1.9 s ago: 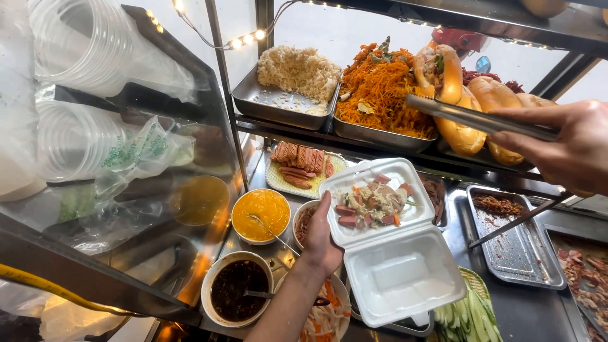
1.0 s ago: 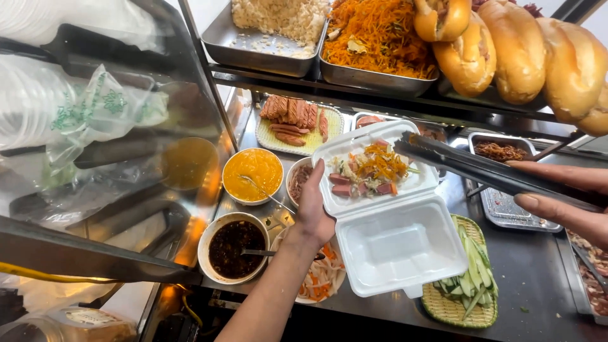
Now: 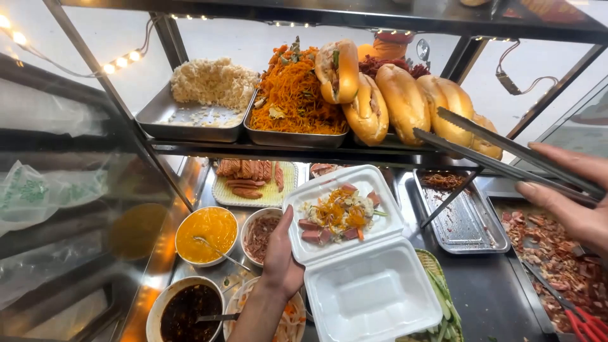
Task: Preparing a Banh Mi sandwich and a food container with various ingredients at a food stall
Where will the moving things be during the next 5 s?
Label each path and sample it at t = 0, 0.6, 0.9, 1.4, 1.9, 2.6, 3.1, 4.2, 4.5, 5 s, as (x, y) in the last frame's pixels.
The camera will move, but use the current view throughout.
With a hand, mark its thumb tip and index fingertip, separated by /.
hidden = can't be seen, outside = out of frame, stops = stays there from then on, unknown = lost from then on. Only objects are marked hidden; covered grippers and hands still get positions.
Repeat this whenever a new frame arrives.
white foam clamshell container: (356, 252) (362, 256) (366, 257) (375, 259) (385, 261) (406, 261) (401, 253) (389, 282) (387, 288) (390, 299)
metal tongs: (508, 157) (459, 102) (457, 95) (436, 115) (431, 117) (478, 100) (474, 126) (475, 263) (484, 271) (494, 268)
baguette roll: (404, 103) (397, 73) (384, 78) stops
portion of orange shredded topping: (338, 210) (349, 213) (351, 217) (358, 219) (374, 219) (393, 216) (387, 211) (370, 241) (371, 248) (382, 258)
portion of dark red shredded jerky: hidden hidden hidden hidden (405, 125) (409, 109) (410, 123) (376, 244) (384, 247) (385, 256)
left hand: (294, 206)/(323, 206) (302, 210)/(327, 218) (306, 212)/(335, 214) (314, 213)/(345, 216) (329, 210)/(362, 210) (345, 205)/(378, 206) (357, 205)/(378, 207) (353, 232)/(365, 239) (359, 248)/(360, 251) (360, 252)/(369, 256)
right hand: (519, 187)/(528, 145) (467, 123)/(477, 97) (464, 123)/(470, 91) (475, 128)/(468, 121) (462, 111)/(475, 106) (492, 106)/(485, 87) (492, 138)/(479, 117) (491, 293)/(474, 251) (510, 300)/(492, 263) (541, 308)/(521, 268)

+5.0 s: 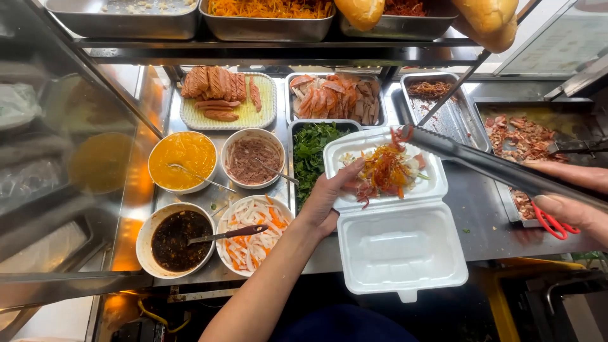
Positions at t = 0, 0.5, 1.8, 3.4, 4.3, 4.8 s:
white foam clamshell container: (392, 207) (389, 206) (377, 196) (488, 228) (487, 220) (487, 220)
metal tongs: (499, 168) (471, 186) (508, 95) outside (553, 184) hidden
portion of orange shredded topping: (385, 169) (379, 173) (364, 160) (472, 198) stops
portion of dark red shredded jerky: (387, 167) (374, 173) (357, 157) (468, 195) stops
left hand: (362, 165)/(369, 168) (365, 161)/(370, 160) (339, 148)/(347, 169) (423, 181)/(452, 204) (476, 199)/(467, 192) outside
right hand: (543, 200)/(525, 165) (496, 209)/(475, 174) (538, 127)/(532, 93) outside (554, 200)/(562, 189) unknown

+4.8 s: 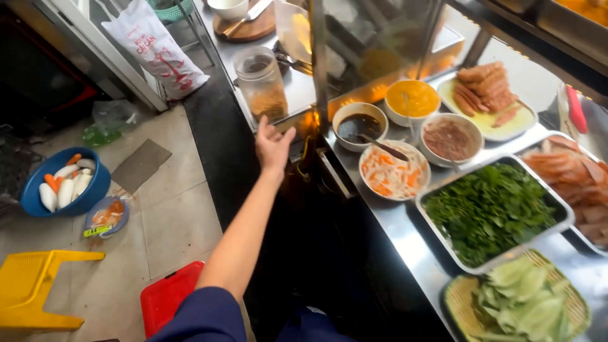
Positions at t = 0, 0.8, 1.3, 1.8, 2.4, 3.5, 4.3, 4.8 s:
clear plastic jar of fried shallots: (261, 85) (251, 104) (370, 223) outside outside outside outside outside
left hand: (294, 129)/(264, 117) (261, 141)/(231, 87) (349, 246)/(368, 196) outside outside/(572, 292) outside outside outside/(576, 320)

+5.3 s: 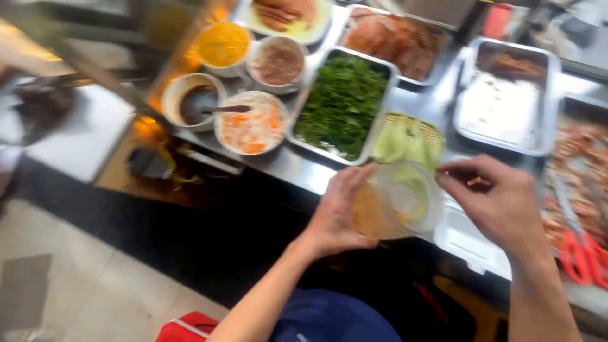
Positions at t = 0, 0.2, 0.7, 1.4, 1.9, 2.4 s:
metal tongs: outside outside outside outside (600, 211) (603, 235)
clear plastic jar of fried shallots: (394, 201) (269, 205) (41, 129) hidden hidden hidden
left hand: (371, 242)/(366, 167) (261, 247)/(246, 173) (72, 148)/outside (363, 245)/(365, 218) (450, 245)/(442, 245) (438, 224)/(439, 227)
right hand: (433, 180)/(432, 172) (291, 211)/(283, 182) (280, 161)/(288, 162) (603, 262)/outside (592, 230)/outside (593, 251)/(600, 258)

